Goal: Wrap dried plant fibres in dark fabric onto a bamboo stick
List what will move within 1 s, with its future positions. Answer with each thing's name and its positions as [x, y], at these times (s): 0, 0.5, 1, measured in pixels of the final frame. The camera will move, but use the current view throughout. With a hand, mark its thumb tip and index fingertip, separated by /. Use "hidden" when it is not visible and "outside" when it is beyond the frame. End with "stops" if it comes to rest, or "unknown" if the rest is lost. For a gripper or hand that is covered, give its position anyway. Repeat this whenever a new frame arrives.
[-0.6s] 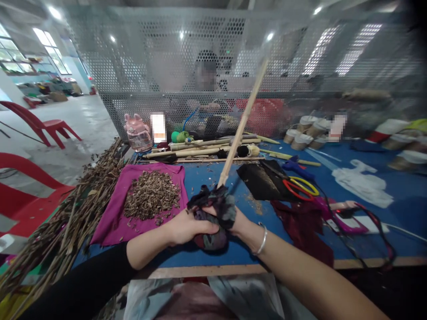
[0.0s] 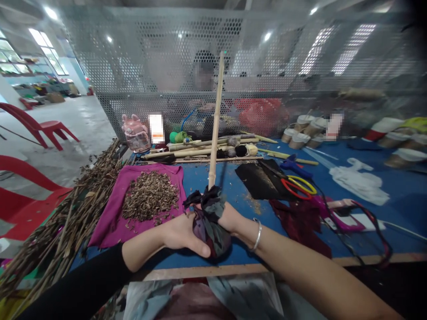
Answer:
bamboo stick with dark fabric bundle: [211, 197] [214, 193] [200, 179]
left hand: [211, 256]/[223, 229] [218, 248]/[226, 233] [217, 213]/[214, 207]

